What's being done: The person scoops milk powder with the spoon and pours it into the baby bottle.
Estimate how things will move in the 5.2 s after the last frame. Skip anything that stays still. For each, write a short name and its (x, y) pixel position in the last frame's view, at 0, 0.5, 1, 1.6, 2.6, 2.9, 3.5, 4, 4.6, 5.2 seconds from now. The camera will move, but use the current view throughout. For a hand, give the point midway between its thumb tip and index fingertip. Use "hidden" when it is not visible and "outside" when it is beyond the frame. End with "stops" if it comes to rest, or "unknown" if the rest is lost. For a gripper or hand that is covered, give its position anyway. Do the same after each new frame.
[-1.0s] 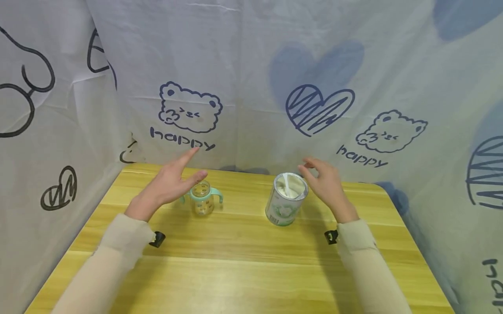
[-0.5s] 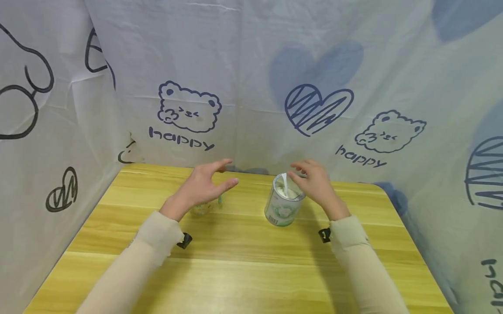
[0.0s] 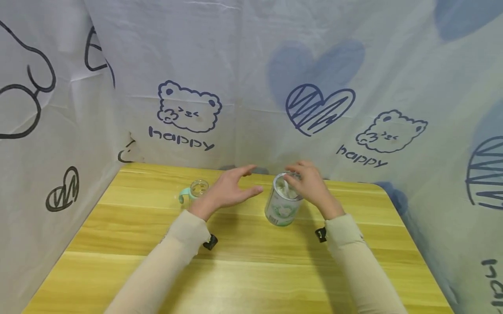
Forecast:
white plastic measuring spoon: (286, 186) (287, 187) (290, 190) (293, 187) (294, 187) (294, 187) (295, 184) stops
left hand: (257, 175) (272, 179) (281, 185) stops
right hand: (281, 172) (282, 174) (289, 182) (297, 176) (296, 183) (296, 184) (302, 178) (302, 176) (298, 173) (304, 172)

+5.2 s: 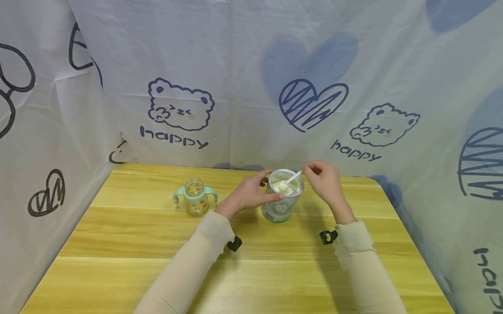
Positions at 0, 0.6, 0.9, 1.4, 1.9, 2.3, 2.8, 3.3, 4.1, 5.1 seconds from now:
white plastic measuring spoon: (292, 178) (295, 176) (295, 175) (296, 172) (286, 166) (274, 163) (262, 163) (244, 161) (224, 166) (213, 171)
left hand: (277, 181) (276, 182) (276, 182) (274, 179) (257, 173) (239, 169) (214, 171) (200, 177) (195, 184) (196, 188)
right hand: (299, 168) (306, 168) (308, 168) (308, 166) (299, 162) (288, 161) (275, 160) (259, 158) (239, 161) (229, 165)

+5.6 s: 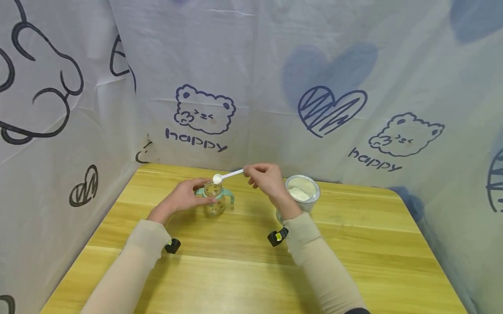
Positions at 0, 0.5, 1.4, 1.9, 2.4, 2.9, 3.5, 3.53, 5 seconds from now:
white plastic measuring spoon: (229, 175) (225, 179) (224, 180) (222, 183) (222, 185) (220, 185) (219, 189) (219, 189) (223, 182)
right hand: (243, 170) (238, 173) (235, 175) (233, 180) (231, 185) (229, 186) (228, 191) (228, 191) (237, 176)

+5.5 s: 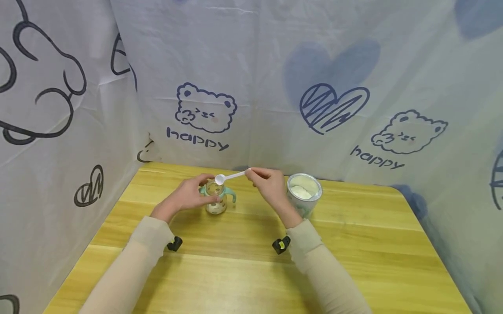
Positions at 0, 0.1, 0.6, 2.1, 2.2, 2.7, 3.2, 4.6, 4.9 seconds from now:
white plastic measuring spoon: (231, 176) (235, 174) (259, 165) (311, 171) (313, 173) (318, 178) (316, 183) (302, 190) (301, 191)
left hand: (218, 186) (219, 183) (233, 178) (280, 182) (282, 183) (290, 184) (294, 184) stops
right hand: (246, 169) (249, 167) (273, 162) (325, 170) (327, 171) (331, 175) (328, 180) (306, 189) (303, 190)

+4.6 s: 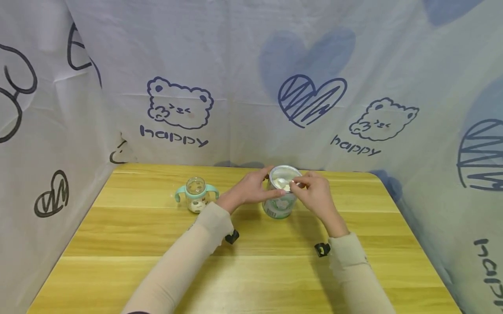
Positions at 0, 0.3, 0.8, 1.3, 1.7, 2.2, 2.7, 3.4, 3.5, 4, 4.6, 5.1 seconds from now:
white plastic measuring spoon: (284, 183) (283, 185) (284, 185) (285, 185) (287, 186) (288, 187) (290, 181) (293, 178) (294, 178) (295, 176) (294, 170) (276, 166)
left hand: (279, 178) (279, 178) (279, 179) (277, 178) (277, 178) (277, 177) (277, 177) (278, 178) (278, 178) (277, 178) (272, 175) (249, 170)
right hand: (288, 182) (285, 183) (286, 183) (288, 181) (292, 181) (295, 186) (300, 180) (305, 178) (306, 179) (309, 179) (308, 174) (291, 169)

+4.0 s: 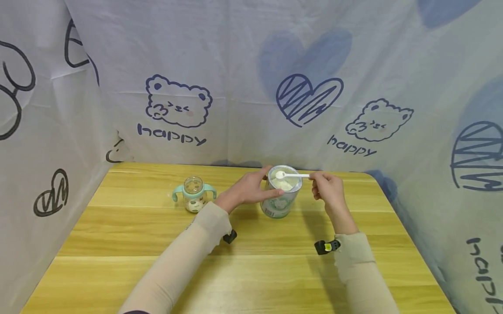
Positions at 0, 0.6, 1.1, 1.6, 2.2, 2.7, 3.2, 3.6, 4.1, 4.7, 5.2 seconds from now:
white plastic measuring spoon: (293, 175) (292, 169) (274, 165) (253, 164) (231, 166) (218, 168) (210, 173) (207, 175) (204, 179) stops
left hand: (275, 177) (270, 174) (248, 170) (221, 171) (198, 177) (192, 184) stops
right hand: (306, 178) (306, 173) (289, 168) (268, 165) (247, 165) (233, 167) (225, 170) (222, 172) (218, 174) (216, 176) (213, 182)

